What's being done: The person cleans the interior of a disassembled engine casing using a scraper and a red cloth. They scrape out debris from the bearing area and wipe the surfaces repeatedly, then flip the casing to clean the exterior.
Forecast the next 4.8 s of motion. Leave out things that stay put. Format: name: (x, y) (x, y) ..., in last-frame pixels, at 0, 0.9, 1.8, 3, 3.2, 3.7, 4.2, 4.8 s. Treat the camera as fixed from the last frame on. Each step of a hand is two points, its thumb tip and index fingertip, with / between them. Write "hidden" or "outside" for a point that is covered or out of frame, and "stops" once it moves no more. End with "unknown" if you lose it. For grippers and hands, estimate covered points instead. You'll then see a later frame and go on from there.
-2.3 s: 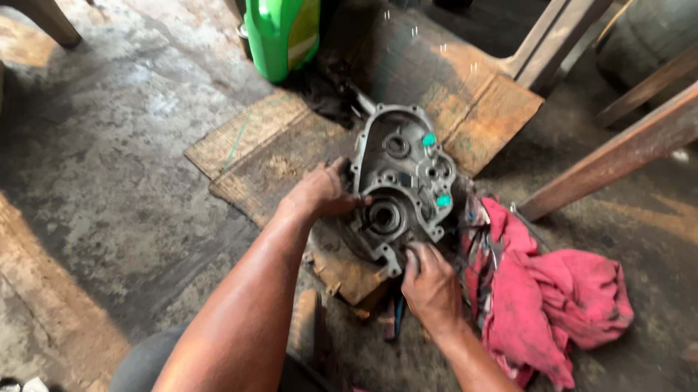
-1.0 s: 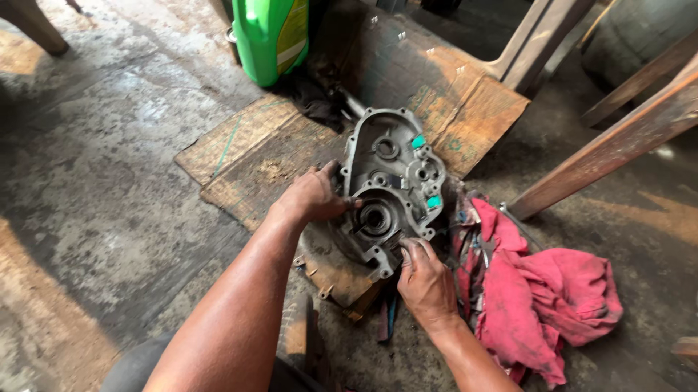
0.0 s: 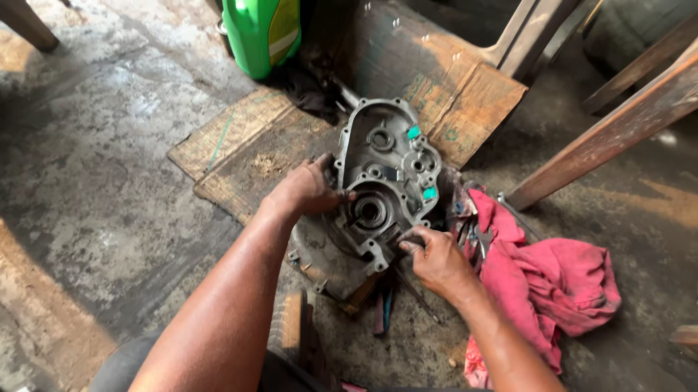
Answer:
small metal scraper blade: (409, 240) (412, 241) (407, 240) (408, 255) (408, 250) (404, 254) (403, 254) (412, 243)
right hand: (410, 243)/(404, 239) (405, 245)/(406, 242) (398, 245)/(394, 242) (409, 260)/(416, 262) (414, 258)/(422, 261) (409, 260)/(417, 264) (408, 256)/(417, 260) (413, 255)/(420, 263)

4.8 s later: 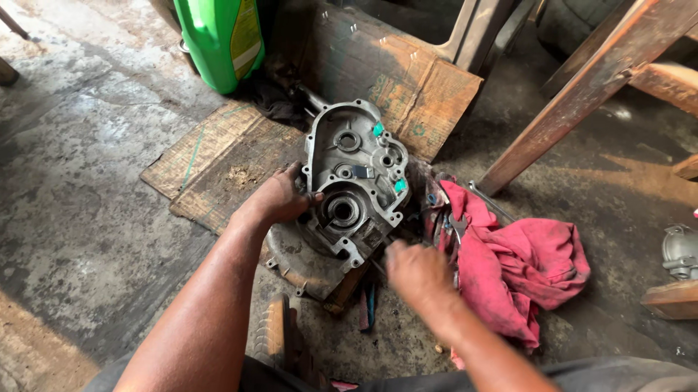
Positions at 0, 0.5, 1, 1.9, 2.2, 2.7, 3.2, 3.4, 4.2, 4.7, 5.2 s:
small metal scraper blade: (386, 242) (386, 246) (385, 246) (375, 252) (376, 253) (381, 246) (383, 242) (382, 242) (373, 249) (376, 247) (368, 252)
right hand: (388, 253)/(396, 260) (395, 253)/(403, 260) (392, 258)/(395, 250) (383, 259)/(388, 259) (379, 256)/(384, 254) (381, 253)/(387, 254) (386, 253)/(390, 258) (387, 254)/(391, 262) (379, 248)/(384, 265) (385, 246)/(387, 246) (371, 249)/(378, 262)

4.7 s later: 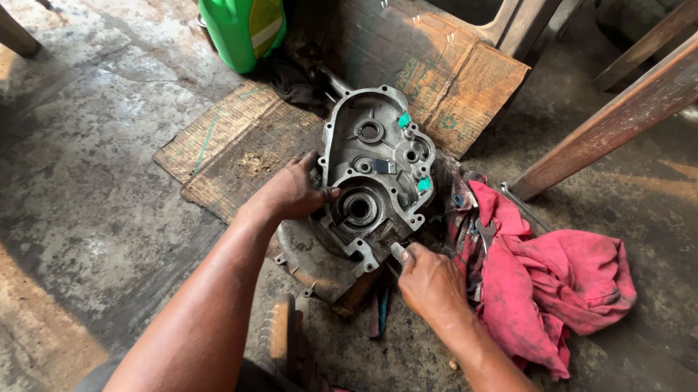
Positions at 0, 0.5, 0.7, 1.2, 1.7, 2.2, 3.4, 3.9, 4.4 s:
small metal scraper blade: (398, 252) (389, 255) (393, 253) (393, 253) (392, 249) (395, 251) (411, 250) (428, 246) (407, 258)
right hand: (407, 252)/(410, 251) (392, 253)/(399, 267) (396, 248)/(404, 252) (396, 250)/(405, 260) (397, 246)/(404, 256) (392, 246)/(398, 255) (408, 257)/(411, 243) (410, 251)/(419, 238) (410, 269)/(406, 248)

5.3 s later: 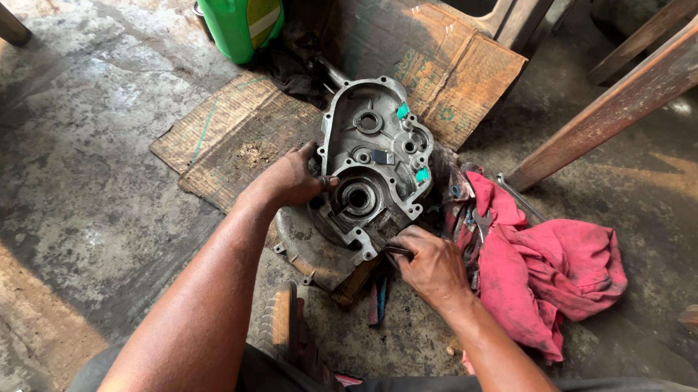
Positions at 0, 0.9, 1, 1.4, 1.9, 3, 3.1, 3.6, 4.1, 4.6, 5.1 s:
small metal scraper blade: (397, 250) (417, 223) (416, 223) (416, 221) (410, 231) (392, 243) (389, 243) (388, 241) (386, 240) (379, 233) (373, 228)
right hand: (393, 252)/(389, 240) (417, 244)/(396, 231) (416, 242)/(395, 230) (416, 242)/(394, 232) (415, 252)/(393, 238) (392, 245)/(397, 246) (391, 246)/(398, 248) (390, 244)/(393, 248) (391, 242)/(393, 243) (385, 235)/(390, 239) (379, 230)/(379, 226)

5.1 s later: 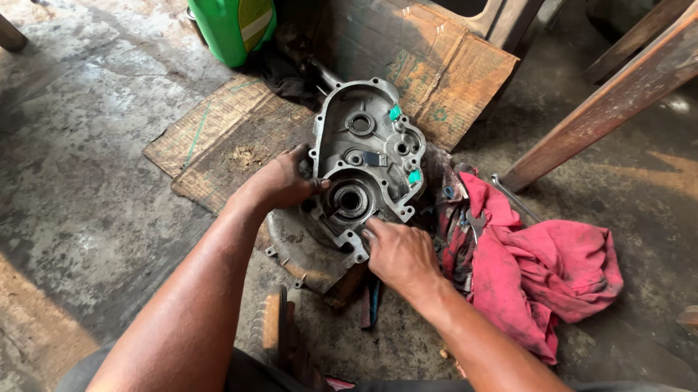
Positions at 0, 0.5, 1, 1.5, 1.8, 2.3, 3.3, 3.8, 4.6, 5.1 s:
small metal scraper blade: (366, 232) (375, 231) (377, 230) (349, 221) (351, 215) (359, 225) (352, 218) (347, 220) (358, 214) (351, 210)
right hand: (372, 233)/(373, 229) (385, 241)/(377, 226) (369, 236)/(363, 224) (369, 230)/(356, 218) (366, 222)/(355, 213) (363, 233)/(354, 222) (376, 227)/(369, 213) (358, 233)/(351, 222) (367, 231)/(344, 223) (373, 225)/(347, 221)

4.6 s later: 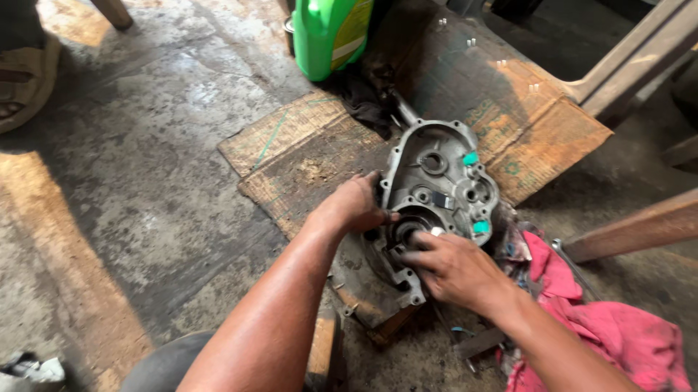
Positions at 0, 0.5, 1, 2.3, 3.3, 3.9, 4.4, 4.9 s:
small metal scraper blade: (410, 249) (403, 244) (406, 253) (397, 249) (430, 248) (417, 250) (418, 247) (420, 241)
right hand: (417, 268)/(395, 255) (423, 263)/(397, 254) (417, 269)/(403, 259) (406, 266)/(402, 256) (420, 269)/(409, 262) (408, 272)/(405, 260) (406, 265)/(408, 254) (408, 267)/(413, 257)

